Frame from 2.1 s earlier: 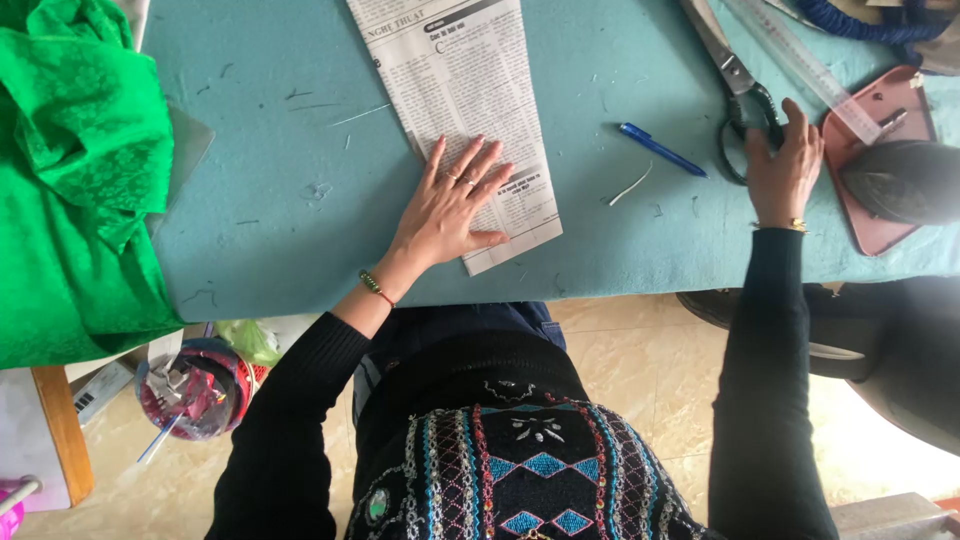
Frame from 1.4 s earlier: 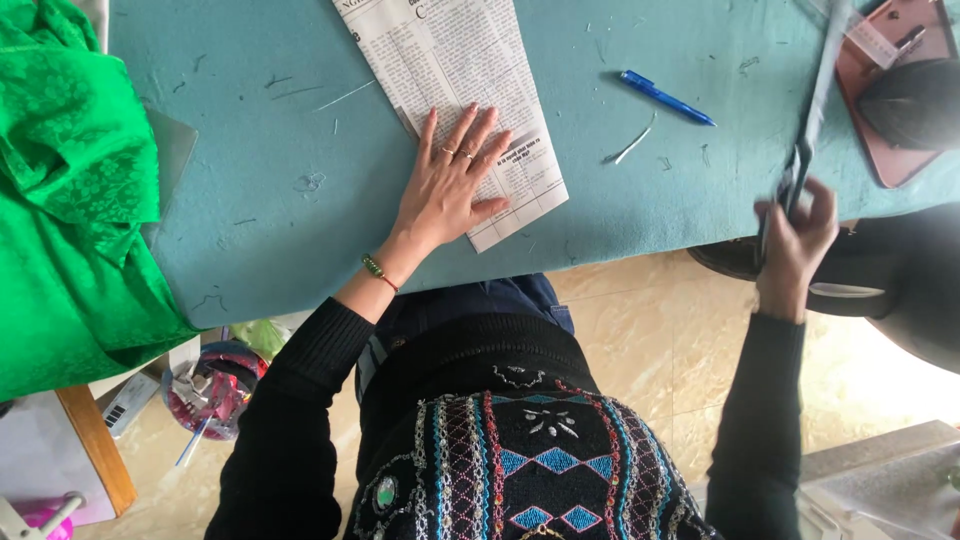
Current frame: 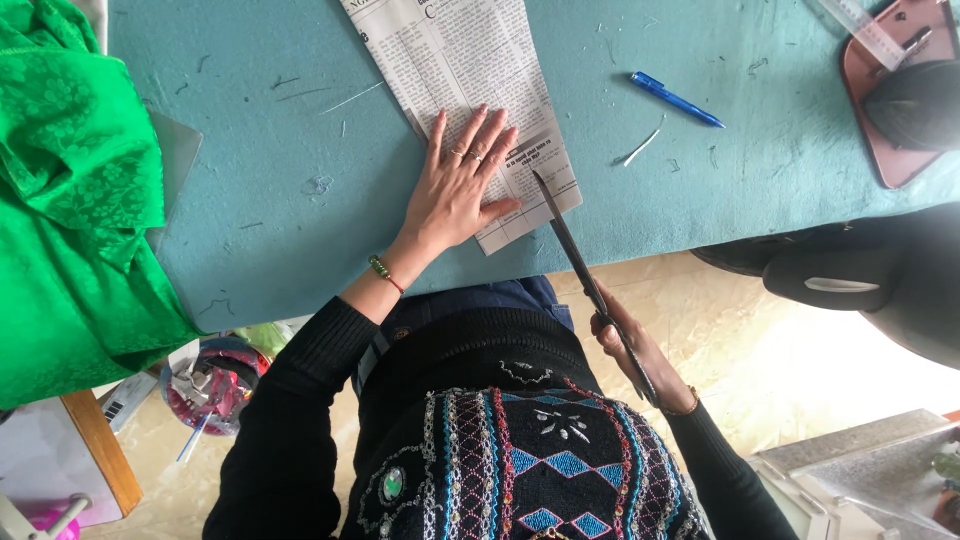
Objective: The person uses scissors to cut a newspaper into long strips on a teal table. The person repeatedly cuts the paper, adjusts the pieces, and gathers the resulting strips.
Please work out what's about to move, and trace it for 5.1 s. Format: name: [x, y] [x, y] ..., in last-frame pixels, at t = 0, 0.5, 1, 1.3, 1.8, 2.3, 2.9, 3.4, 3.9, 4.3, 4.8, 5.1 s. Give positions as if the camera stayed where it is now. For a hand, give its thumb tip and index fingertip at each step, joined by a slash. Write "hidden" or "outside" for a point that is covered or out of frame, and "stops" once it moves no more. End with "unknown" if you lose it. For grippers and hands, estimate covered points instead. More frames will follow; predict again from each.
large black-handled scissors: [593, 293] [592, 295] [574, 259] [570, 252] [564, 238] [561, 231] [559, 229] [558, 225] [560, 226] [564, 241] [585, 297] [577, 319]
newspaper pattern piece: [465, 83] [467, 86] [463, 83] [461, 82] [462, 80] [458, 73] [455, 74] [453, 72] [450, 72] [451, 74] [411, 121] [423, 121]
left hand: [525, 205]/[518, 128] [522, 202]/[515, 127] [527, 208]/[506, 119] [528, 210]/[504, 118] [532, 214]/[500, 116] [523, 229]/[521, 195] [508, 226]/[513, 203] [504, 224]/[510, 205] [502, 215]/[501, 199] [499, 208]/[494, 184] [510, 183]/[508, 184] [528, 291]/[537, 196]
right hand: [603, 326]/[590, 280] [605, 320]/[583, 284] [587, 289]/[575, 255] [583, 285]/[570, 250] [576, 265]/[563, 232] [570, 258]/[557, 221] [571, 246]/[555, 216] [566, 246]/[552, 215] [567, 242]/[553, 214] [579, 257]/[555, 231] [606, 310]/[571, 286] [592, 320]/[564, 299]

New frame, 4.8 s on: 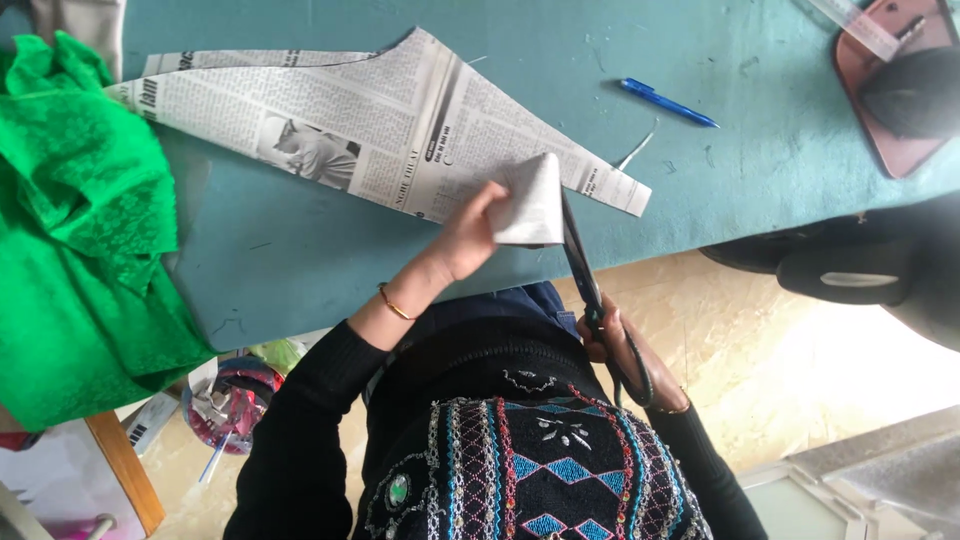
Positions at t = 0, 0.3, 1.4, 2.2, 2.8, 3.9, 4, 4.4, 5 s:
large black-handled scissors: [591, 297] [585, 319] [496, 322] [486, 278] [473, 260] [480, 247] [479, 246] [486, 245] [487, 244]
newspaper pattern piece: [413, 135] [424, 134] [398, 125] [390, 120] stops
left hand: [511, 190]/[509, 191] [533, 293]/[538, 200] [480, 220]/[468, 244] [469, 211]/[473, 238] [470, 206]/[467, 237] [466, 209]/[469, 245] stops
right hand: [611, 308]/[577, 287] [598, 319]/[571, 301] [505, 337]/[503, 298] [478, 302]/[497, 269] [461, 284]/[494, 255] [476, 276]/[498, 249] [472, 272]/[496, 246] [480, 273]/[501, 249] [480, 268]/[501, 246]

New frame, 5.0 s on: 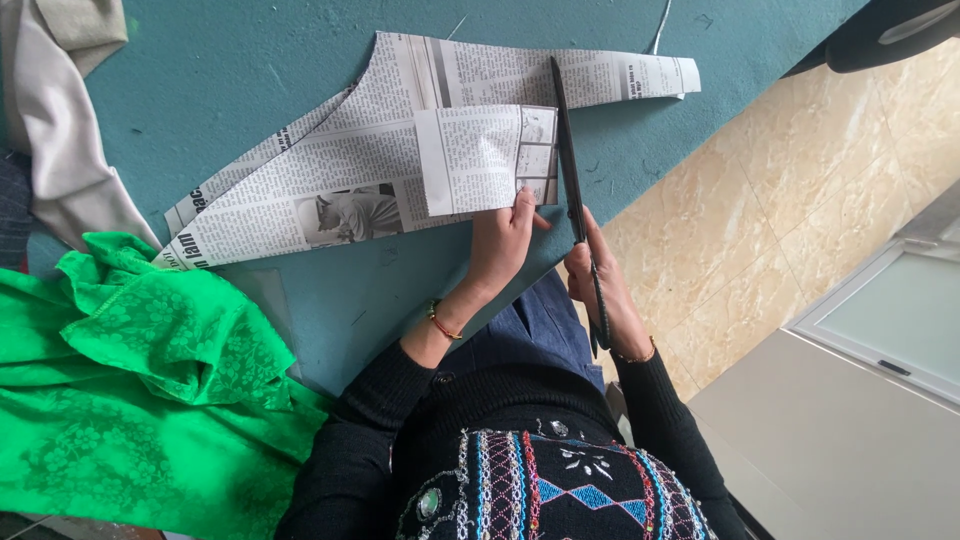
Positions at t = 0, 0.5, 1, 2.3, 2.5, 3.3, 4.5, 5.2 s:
large black-handled scissors: [578, 218] [578, 215] [587, 235] outside outside outside stops
newspaper pattern piece: [411, 143] [412, 143] [412, 142] [429, 77] [411, 63] [418, 56] [415, 59] [423, 61]
left hand: [525, 190]/[544, 223] [528, 190]/[545, 223] [546, 190]/[542, 223] [345, 128]/[292, 125] [284, 96]/[237, 85] [439, 97]/[370, 80] [443, 97]/[385, 78] [416, 109]/[346, 105]
right hand: [578, 242]/[578, 206] [578, 241]/[578, 202] [596, 256]/[586, 215] [707, 17]/outside outside [612, 100]/[611, 49] [666, 66]/[667, 29] [630, 90]/[634, 39]

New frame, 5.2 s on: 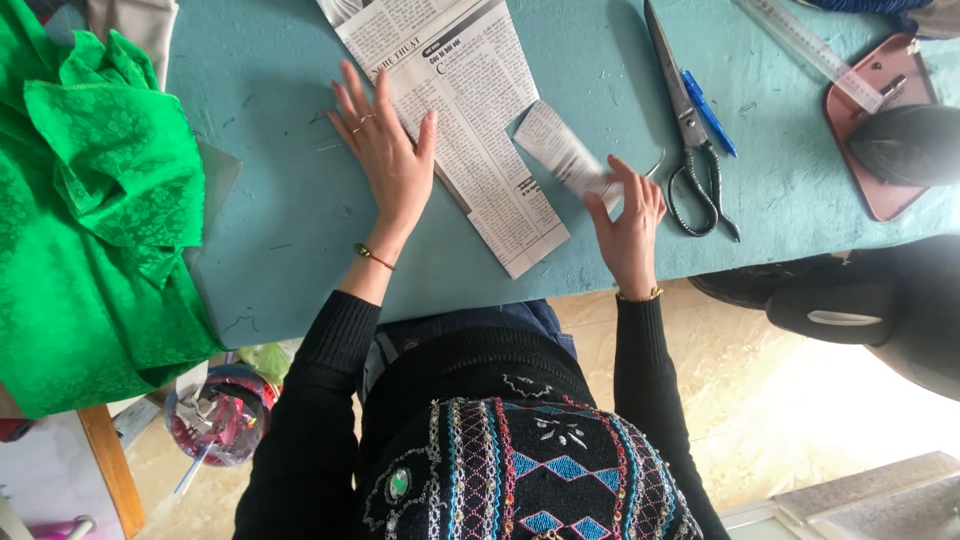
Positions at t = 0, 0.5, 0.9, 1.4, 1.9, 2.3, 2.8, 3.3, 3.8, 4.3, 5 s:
large black-handled scissors: [691, 129] [691, 129] [690, 132] [691, 141] [640, 303] [639, 345] [597, 312] [593, 307] [591, 302] [569, 267] [555, 248]
newspaper pattern piece: [458, 83] [467, 90] [471, 94] [466, 102] [472, 111] [477, 110] [476, 114] [479, 116] [478, 115] [480, 113] [470, 103]
left hand: [430, 106]/[380, 67] [361, 54]/[300, 19] [468, 131]/[443, 68] [530, 263]/[527, 203] [533, 256]/[513, 193] [533, 252]/[509, 190] [530, 245]/[507, 188] [530, 246]/[507, 188] [527, 244]/[506, 187] [526, 241]/[505, 185] [459, 154]/[435, 104]
right hand: [589, 194]/[609, 161] [681, 211]/[709, 191] [695, 213]/[720, 175] [687, 221]/[712, 178] [689, 344]/[628, 329] [667, 381]/[633, 347] [619, 358]/[598, 308] [608, 347]/[593, 299] [604, 334]/[591, 299] [579, 298]/[565, 282] [555, 273]/[548, 263]

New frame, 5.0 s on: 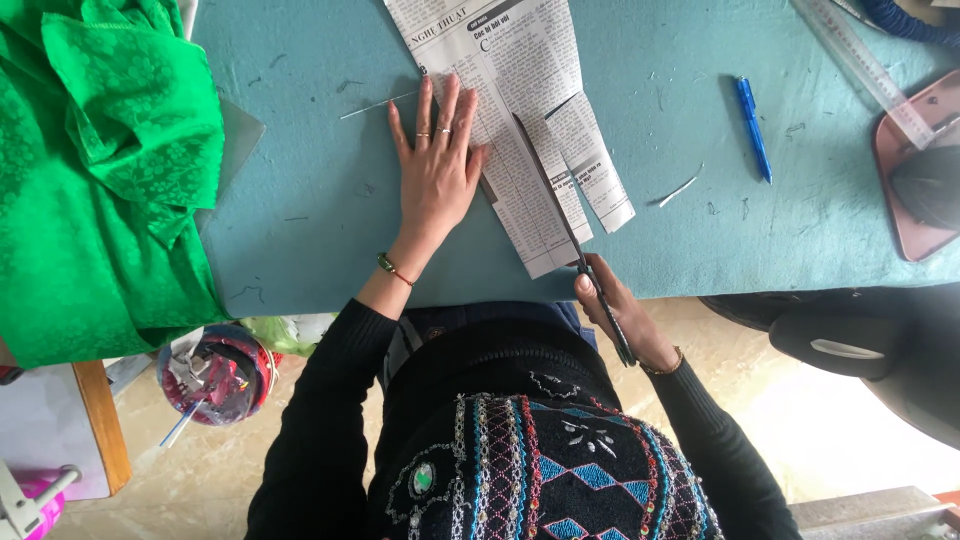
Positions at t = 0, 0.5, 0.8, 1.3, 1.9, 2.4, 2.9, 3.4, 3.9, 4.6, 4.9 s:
large black-handled scissors: [579, 255] [578, 243] [575, 239] [578, 241] [585, 264] [604, 293] [633, 331] [515, 307] [483, 241] [473, 217] [474, 221]
newspaper pattern piece: [507, 90] [504, 83] [502, 80] [505, 85] [500, 88] [501, 95] [492, 90] [465, 76] [453, 59] stops
left hand: [489, 143]/[472, 87] [492, 142]/[472, 85] [492, 141]/[472, 86] [493, 142]/[474, 87] [509, 255]/[522, 161] [485, 169]/[515, 129] [513, 184]/[508, 165] [494, 145]/[474, 153] [492, 138]/[477, 149] stops
right hand: [576, 281]/[567, 268] [573, 267]/[563, 260] [571, 261]/[555, 247] [572, 263]/[556, 250] [600, 283]/[571, 279] [644, 324]/[592, 305] [657, 375]/[611, 336] [522, 341]/[507, 309] [471, 263]/[464, 243] [461, 237]/[451, 222] [459, 236]/[451, 224]

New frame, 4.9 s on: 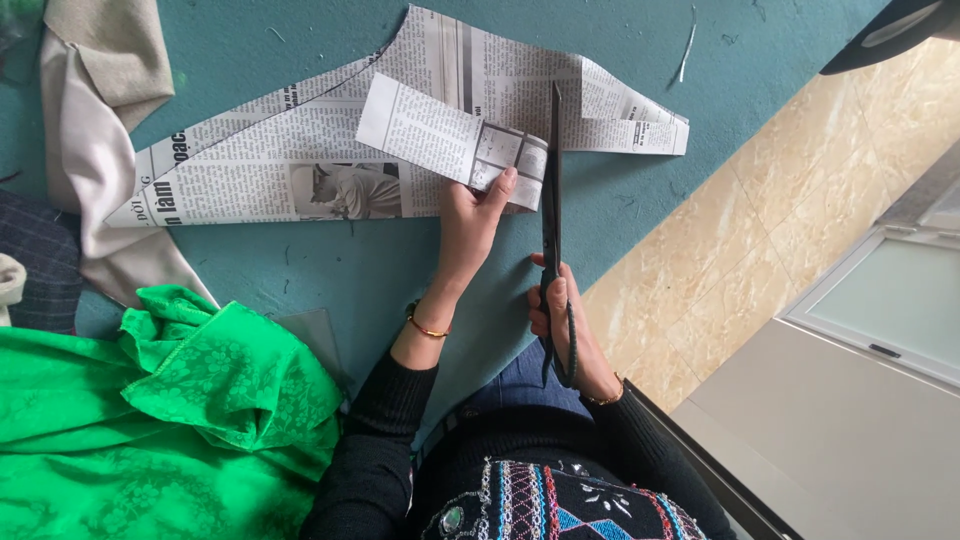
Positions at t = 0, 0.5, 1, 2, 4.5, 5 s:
large black-handled scissors: [552, 247] [554, 249] [556, 228] [558, 217] [794, 221] [834, 195]
newspaper pattern piece: [420, 132] [419, 134] [418, 132] [419, 132] [500, 144] [529, 162]
left hand: [514, 172]/[506, 179] [512, 169]/[500, 169] [511, 173]/[496, 174] [514, 171]/[494, 168] [581, 210]/[563, 206] [615, 200]/[557, 211]
right hand: [559, 277]/[529, 260] [553, 276]/[531, 261] [557, 256]/[533, 247] [561, 247]/[535, 240] [827, 235]/[835, 234] [925, 196]/[829, 214]

